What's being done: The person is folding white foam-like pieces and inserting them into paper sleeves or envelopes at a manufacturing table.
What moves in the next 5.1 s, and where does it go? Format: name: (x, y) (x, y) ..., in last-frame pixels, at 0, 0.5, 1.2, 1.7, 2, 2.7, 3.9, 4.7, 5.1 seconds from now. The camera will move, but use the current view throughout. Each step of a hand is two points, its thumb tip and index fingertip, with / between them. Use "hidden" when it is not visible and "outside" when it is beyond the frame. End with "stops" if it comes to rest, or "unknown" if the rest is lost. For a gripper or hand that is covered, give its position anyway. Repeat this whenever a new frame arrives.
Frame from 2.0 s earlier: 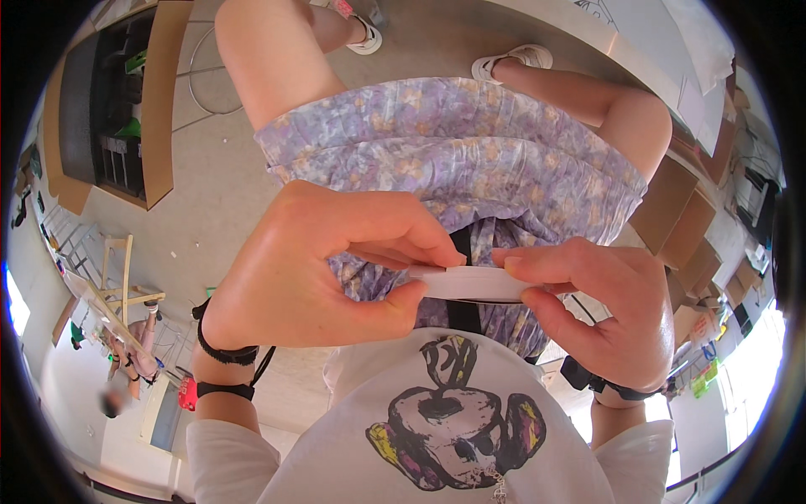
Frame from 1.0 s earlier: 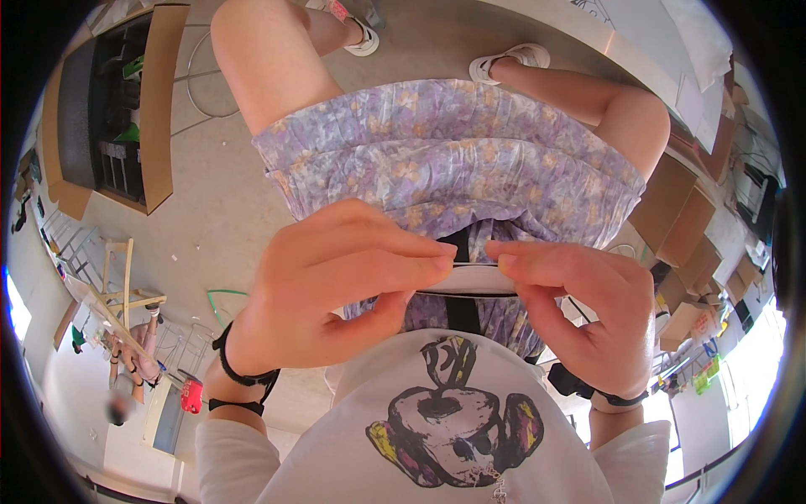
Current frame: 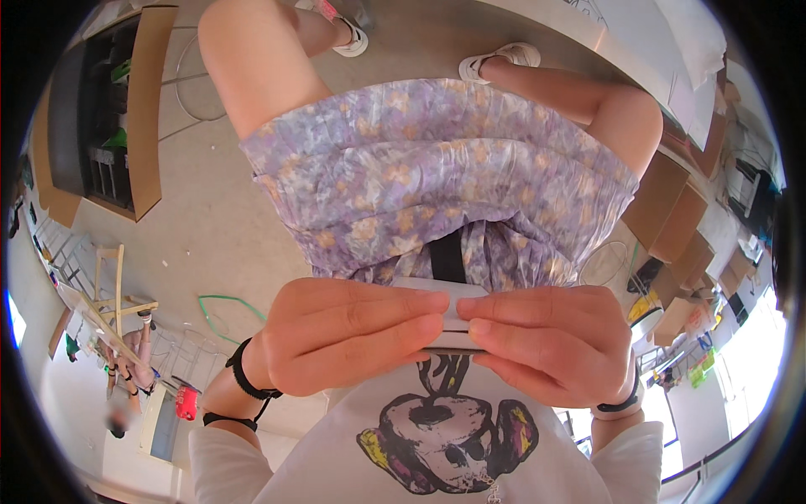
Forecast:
small flat white cardboard box: (447, 315) (450, 313) (460, 291) (465, 279) (454, 278) (460, 268) (426, 281) (428, 292) (430, 273)
left hand: (420, 350)/(425, 320) (424, 354)/(433, 334) (426, 306)/(443, 285) (425, 293)/(450, 258) (444, 289)/(476, 258) (411, 245)/(409, 184) (367, 275)/(366, 261) (379, 268)/(388, 239) (372, 261)/(370, 236)
right hand: (478, 346)/(485, 322) (489, 351)/(484, 329) (483, 312)/(493, 283) (489, 295)/(487, 248) (488, 284)/(487, 258) (481, 236)/(465, 189) (440, 309)/(399, 234) (438, 320)/(403, 227) (441, 303)/(406, 225)

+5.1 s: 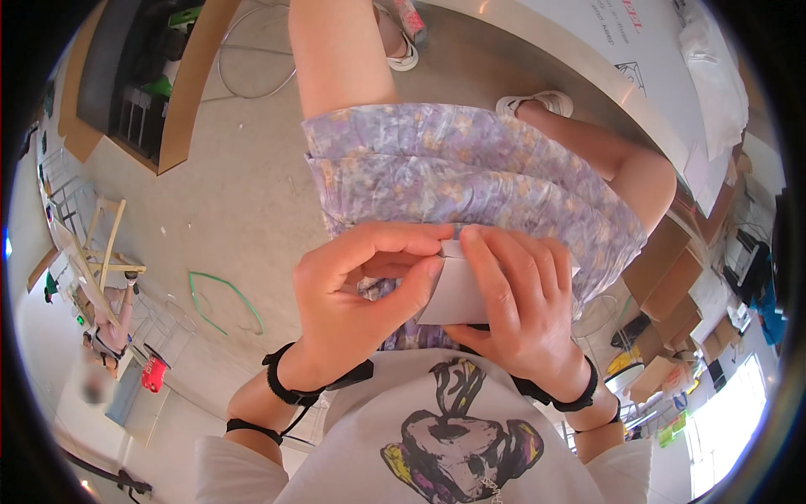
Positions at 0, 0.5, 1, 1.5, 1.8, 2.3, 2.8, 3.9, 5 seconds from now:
small flat white cardboard box: (476, 283) (475, 283) (468, 278) (469, 276) (467, 269) (474, 260) (471, 294) (427, 264) (427, 262)
left hand: (428, 263)/(435, 239) (427, 263)/(430, 247) (416, 259)/(417, 247) (423, 258)/(425, 249) (433, 254)/(439, 238) (438, 271)/(460, 239) (435, 288)/(453, 208) (423, 344)/(421, 300) (401, 333)/(422, 303)
right hand: (467, 317)/(467, 236) (465, 320)/(462, 236) (460, 319)/(453, 234) (459, 315)/(456, 229) (456, 299)/(469, 214) (434, 290)/(492, 193) (482, 374)/(439, 219) (463, 327)/(449, 282) (459, 317)/(449, 285)

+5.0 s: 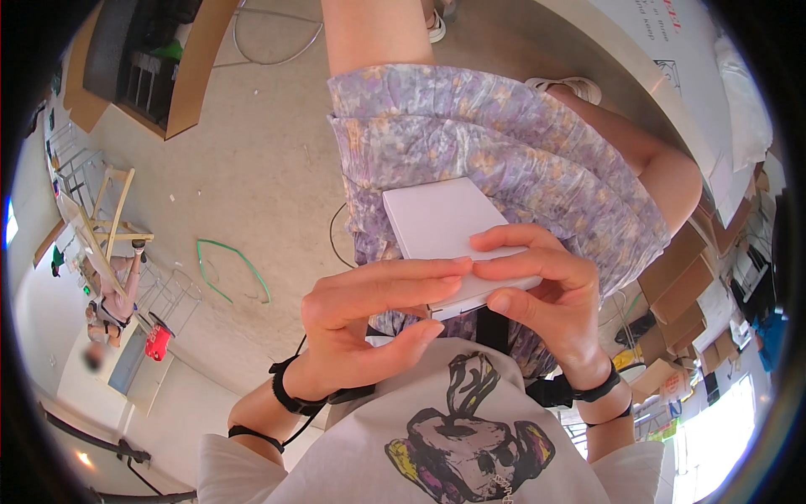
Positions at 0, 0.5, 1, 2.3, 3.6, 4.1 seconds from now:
small flat white cardboard box: (456, 242) (458, 235) (480, 241) (682, 49) hidden hidden
left hand: (425, 318)/(451, 287) (431, 304)/(441, 277) (440, 308)/(450, 283) (551, 22)/outside outside outside
right hand: (487, 304)/(482, 269) (475, 297)/(467, 268) (496, 288)/(476, 272) (726, 130)/(735, 90) unknown

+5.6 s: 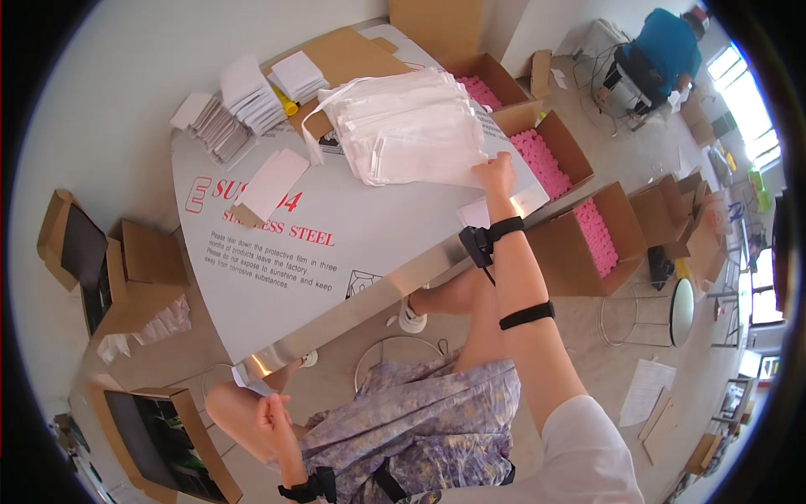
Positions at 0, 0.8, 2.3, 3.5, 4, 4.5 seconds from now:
bunch of white foam sleeves: (431, 161) (418, 198) (436, 156) (419, 156) (333, 393) (268, 486)
left hand: (271, 395)/(286, 402) (380, 240)/(361, 212) (388, 181)/(381, 186) (315, 169)/(346, 177) (304, 360)/(319, 349) (269, 465)/(264, 451)
right hand: (480, 166)/(496, 158) (418, 187)/(415, 171) (381, 196)/(390, 180) (363, 190)/(368, 177) (380, 456)/(372, 451) (294, 465)/(283, 424)

